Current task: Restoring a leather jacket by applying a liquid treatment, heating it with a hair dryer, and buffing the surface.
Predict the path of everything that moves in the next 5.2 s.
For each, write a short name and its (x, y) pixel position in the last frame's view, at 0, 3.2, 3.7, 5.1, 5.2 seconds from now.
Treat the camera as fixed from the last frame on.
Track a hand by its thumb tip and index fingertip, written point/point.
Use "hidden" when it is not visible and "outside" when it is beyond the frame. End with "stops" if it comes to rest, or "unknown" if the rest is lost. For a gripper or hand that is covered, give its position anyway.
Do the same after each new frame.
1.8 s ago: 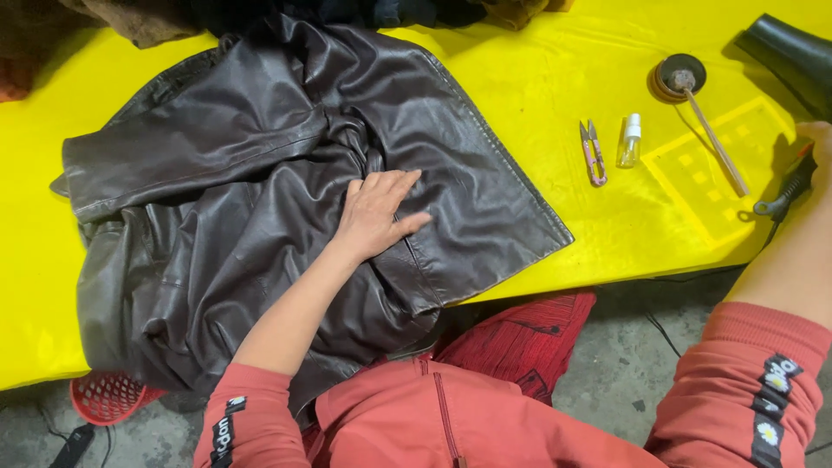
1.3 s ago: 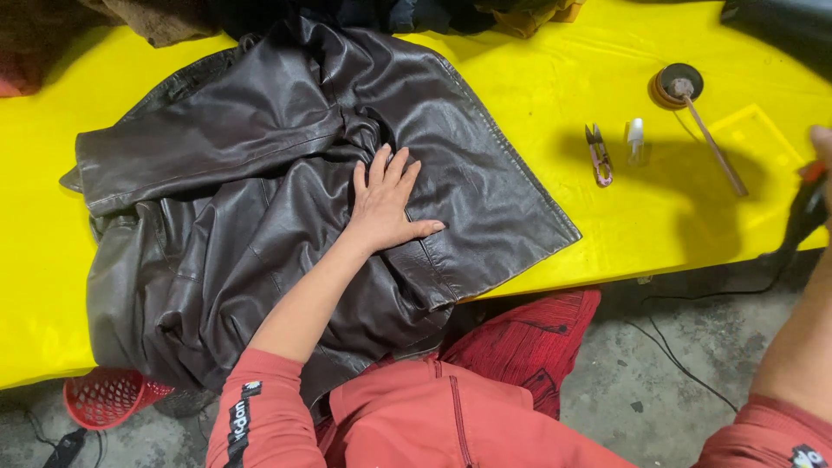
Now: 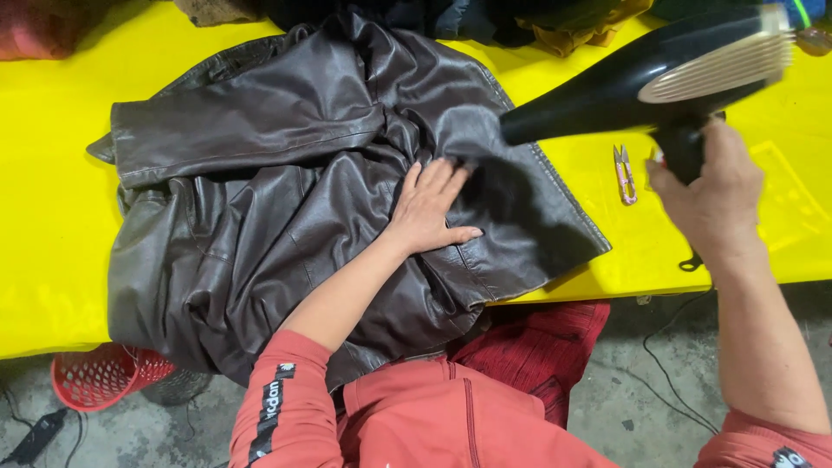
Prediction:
black hair dryer: (676, 85) hidden (766, 107) stops
left hand: (479, 232)/(467, 168) (482, 239)/(459, 166) (476, 243)/(455, 170) (398, 240)/(381, 163) (399, 234)/(382, 162)

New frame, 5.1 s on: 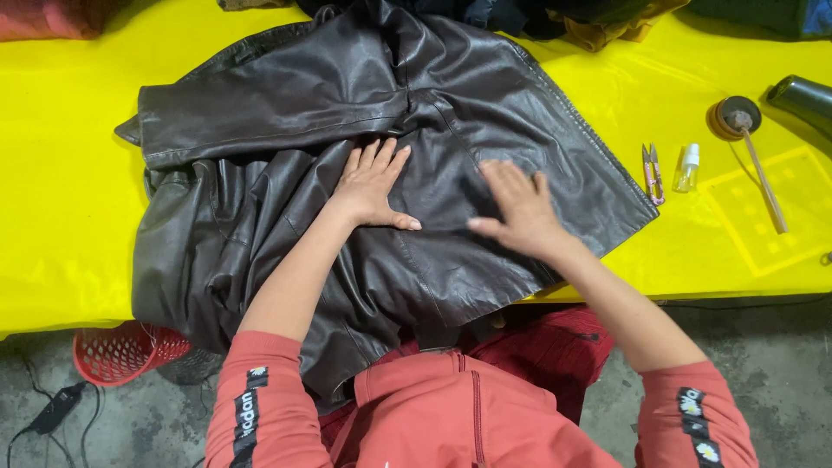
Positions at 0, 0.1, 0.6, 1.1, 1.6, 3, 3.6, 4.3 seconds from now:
wooden-handled dauber: (762, 174) (762, 174) (762, 174) (761, 172) (757, 170) (591, 258) (565, 252) (582, 277)
left hand: (419, 230)/(405, 152) (421, 224)/(405, 151) (423, 226)/(405, 150) (426, 230)/(421, 153) (424, 233)/(417, 153) (453, 228)/(463, 157) (485, 279)/(488, 186) (484, 281)/(485, 186)
right hand: (468, 229)/(477, 171) (449, 254)/(449, 198) (554, 259)/(536, 237) (719, 151)/(745, 144) (747, 161)/(744, 128) (539, 267)/(511, 262) (512, 257)/(489, 246) (526, 292)/(504, 290)

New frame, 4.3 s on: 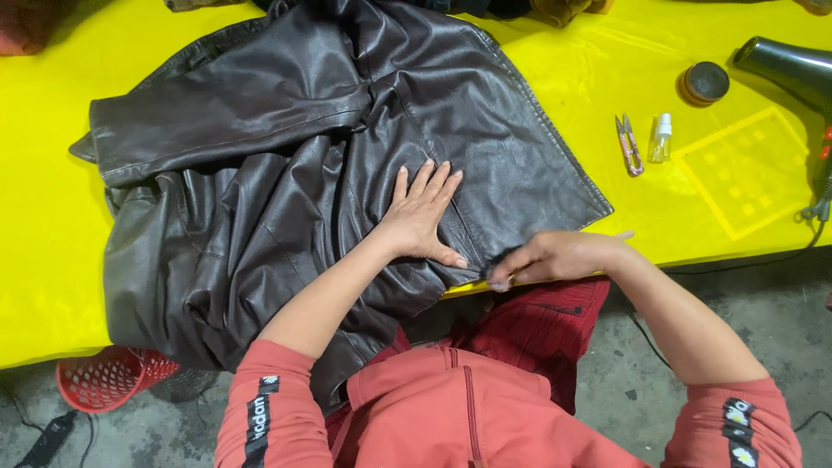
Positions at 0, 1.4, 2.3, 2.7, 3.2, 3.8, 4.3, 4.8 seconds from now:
wooden-handled dauber: (562, 257) (536, 188) (528, 146) (555, 188) (573, 216) (565, 184) (613, 222) (610, 191)
left hand: (466, 269)/(459, 173) (464, 270)/(463, 178) (464, 269)/(462, 178) (465, 270)/(463, 178) (465, 269)/(463, 178) (464, 269)/(463, 180) (484, 244)/(465, 162) (482, 243)/(463, 160)
right hand: (508, 277)/(487, 277) (515, 186)/(502, 166) (511, 152)/(502, 126) (539, 196)/(520, 182) (543, 220)/(525, 206) (546, 190)/(535, 173) (561, 223)/(542, 212) (567, 178)/(554, 161)

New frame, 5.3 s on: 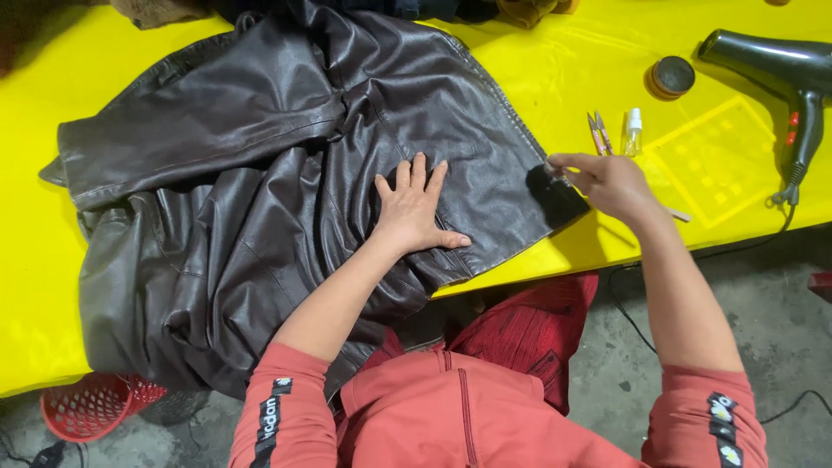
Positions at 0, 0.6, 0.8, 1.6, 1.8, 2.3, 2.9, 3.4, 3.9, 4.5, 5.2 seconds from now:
wooden-handled dauber: (614, 190) (629, 206) (626, 226) (569, 176) (538, 171) (547, 148) (546, 155) (547, 144) (556, 162) (551, 236) (598, 255)
left hand: (468, 242)/(442, 162) (468, 244)/(442, 163) (466, 246)/(441, 166) (466, 247)/(440, 167) (466, 247)/(440, 167) (466, 248)/(440, 168) (467, 248)/(433, 165) (468, 248)/(431, 167) (467, 248)/(431, 166) (467, 244)/(431, 164) (460, 259)/(445, 174)
right hand: (572, 180)/(556, 166) (583, 196)/(563, 184) (572, 220)/(550, 210) (531, 156)/(523, 143) (504, 159)/(486, 146) (511, 135)/(496, 123) (508, 137)/(491, 124) (514, 127)/(495, 104) (523, 145)/(506, 131) (515, 228)/(496, 219) (550, 241)/(526, 227)

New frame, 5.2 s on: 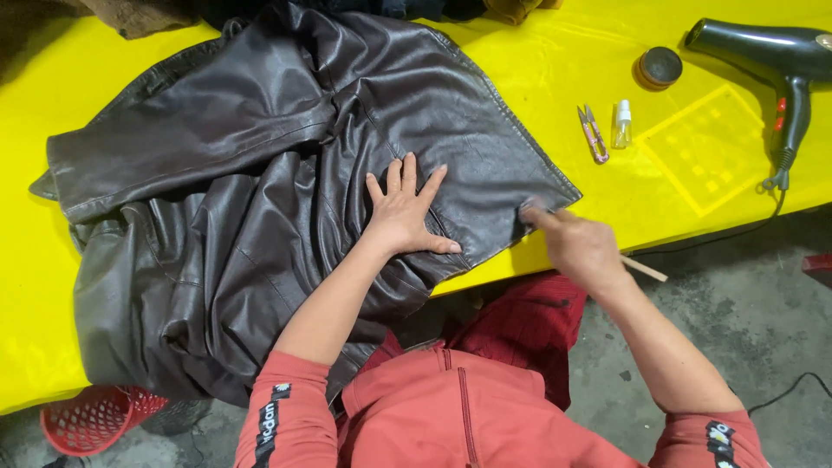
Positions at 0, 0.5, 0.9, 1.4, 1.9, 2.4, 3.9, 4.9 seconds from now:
wooden-handled dauber: (594, 243) (603, 246) (622, 229) (626, 209) (620, 174) (565, 147) (570, 178) (491, 167)
left hand: (457, 254)/(439, 169) (456, 253)/(440, 169) (455, 255)/(441, 169) (456, 256)/(441, 170) (457, 255)/(441, 170) (458, 254)/(441, 170) (460, 253)/(431, 163) (438, 235)/(403, 154)
right hand: (546, 232)/(522, 218) (554, 240)/(533, 222) (580, 205)/(559, 193) (582, 187)/(560, 174) (570, 164)/(550, 155) (524, 138)/(509, 112) (528, 171)/(512, 154) (440, 166)/(425, 148)

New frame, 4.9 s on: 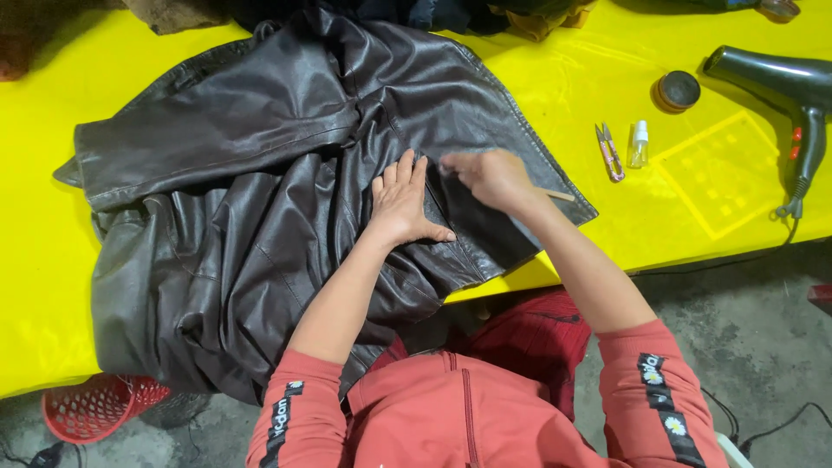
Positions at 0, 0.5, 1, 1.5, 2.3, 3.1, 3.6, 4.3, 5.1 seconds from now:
wooden-handled dauber: (507, 181) (561, 250) (608, 255) (593, 214) (529, 198) (696, 103) (689, 104) (705, 143) (705, 143)
small clear spray bottle: (638, 144) (638, 144) (638, 144) (638, 144) (638, 144) (638, 144) (638, 144) (641, 138) (519, 165)
left hand: (450, 244)/(421, 162) (458, 237)/(433, 167) (466, 243)/(449, 172) (467, 245)/(449, 171) (468, 244)/(444, 168) stops
right hand: (456, 176)/(442, 158) (509, 268)/(485, 259) (550, 245)/(533, 225) (550, 196)/(537, 177) (487, 187)/(473, 167) (688, 107)/(694, 84) (687, 114)/(698, 84) (637, 140)/(650, 113) (505, 172)/(502, 137)

